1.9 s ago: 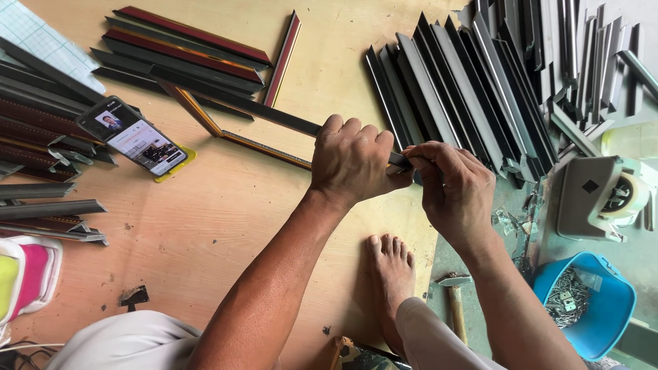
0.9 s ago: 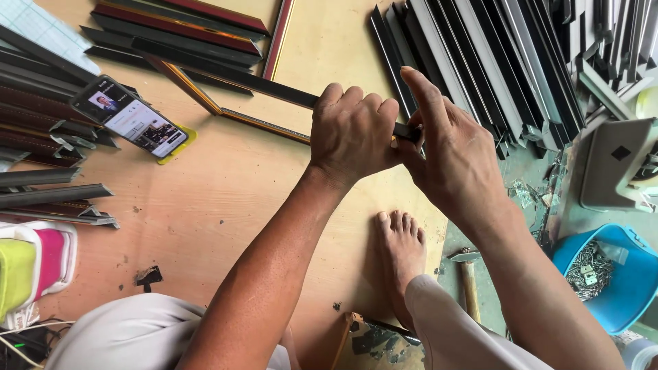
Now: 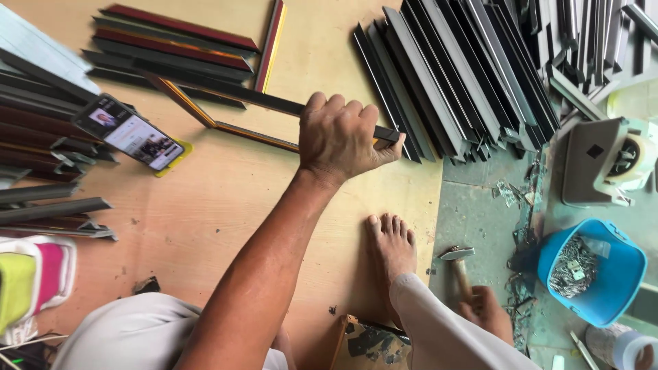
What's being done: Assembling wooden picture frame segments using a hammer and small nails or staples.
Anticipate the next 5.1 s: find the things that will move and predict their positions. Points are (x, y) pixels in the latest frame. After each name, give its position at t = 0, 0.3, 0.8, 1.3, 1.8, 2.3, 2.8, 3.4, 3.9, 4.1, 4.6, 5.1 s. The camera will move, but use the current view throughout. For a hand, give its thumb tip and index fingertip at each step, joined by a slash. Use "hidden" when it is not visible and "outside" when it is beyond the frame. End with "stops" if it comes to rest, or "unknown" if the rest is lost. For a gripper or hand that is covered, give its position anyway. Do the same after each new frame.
dark red picture frame with gold trim: (272, 116) (271, 115) (266, 128) (272, 128) (266, 117) (261, 113) (255, 113) (268, 111) (259, 115) (264, 116) (267, 128) (255, 117)
wooden-handled hammer: (463, 280) (512, 240) (488, 152) (448, 158) (442, 163) (426, 155) (454, 229) (439, 280) stops
left hand: (405, 136)/(360, 134) (408, 135)/(361, 132) (401, 140)/(357, 140) (404, 143)/(363, 138) (401, 133)/(358, 126) (407, 126)/(358, 122) (397, 131)/(353, 118) (371, 124)/(375, 110) (378, 133)/(368, 119) (376, 136)/(369, 121) (365, 134)/(366, 136) (391, 91)/(378, 63)
right hand: (460, 304)/(474, 292) (502, 261)/(500, 241) (521, 208)/(514, 177) (518, 208)/(499, 173) (506, 211)/(497, 189) (495, 192)/(486, 156) (471, 255)/(483, 235) (386, 249)/(375, 219) (379, 247)/(369, 220) (381, 254)/(369, 221) (514, 208)/(514, 192) (454, 180)/(457, 170)

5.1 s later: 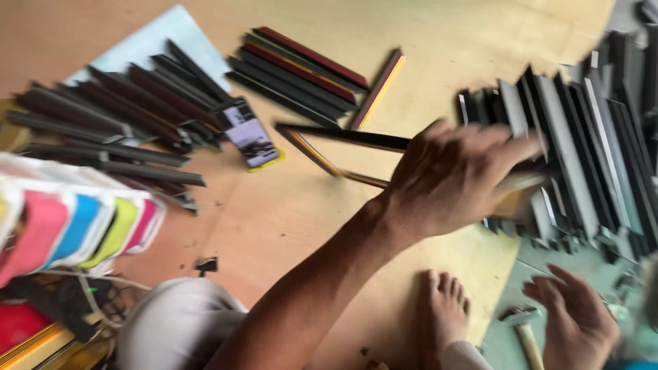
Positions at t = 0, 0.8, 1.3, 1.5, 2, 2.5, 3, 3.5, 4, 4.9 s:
dark red picture frame with gold trim: (396, 164) (502, 160) (466, 163) (462, 162) (432, 169) (427, 159) stops
left hand: (529, 183)/(522, 158) (356, 90)/(377, 107) (324, 106)/(347, 120) (320, 109)/(345, 119) (322, 168)/(304, 167) (269, 170)/(245, 169) (270, 170)/(248, 168) (268, 169)/(249, 165) (266, 163)/(251, 166) (243, 154)/(247, 155)
right hand: (544, 283)/(548, 274) (586, 291)/(566, 283) (588, 260)/(576, 256) (591, 260)/(579, 255) (534, 238)/(539, 231) (523, 245)/(532, 239) (517, 247)/(525, 239) (517, 243)/(527, 239) (520, 247)/(528, 242) (523, 245)/(530, 241)

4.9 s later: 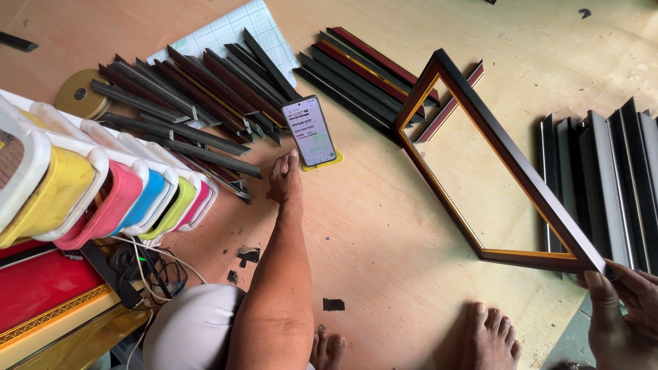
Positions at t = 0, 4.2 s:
dark red picture frame with gold trim: (488, 173) (491, 192)
left hand: (294, 151)/(295, 153) (536, 266)/(573, 212)

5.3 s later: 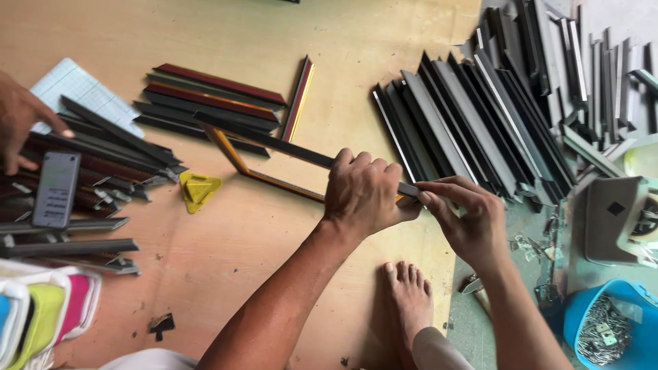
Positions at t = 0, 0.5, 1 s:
dark red picture frame with gold trim: (303, 170) (318, 182) (310, 185)
left hand: (422, 203)/(386, 189) (399, 191)/(391, 200) (423, 217)/(383, 200)
right hand: (418, 200)/(416, 186) (411, 228)/(429, 210) (469, 199)/(460, 187)

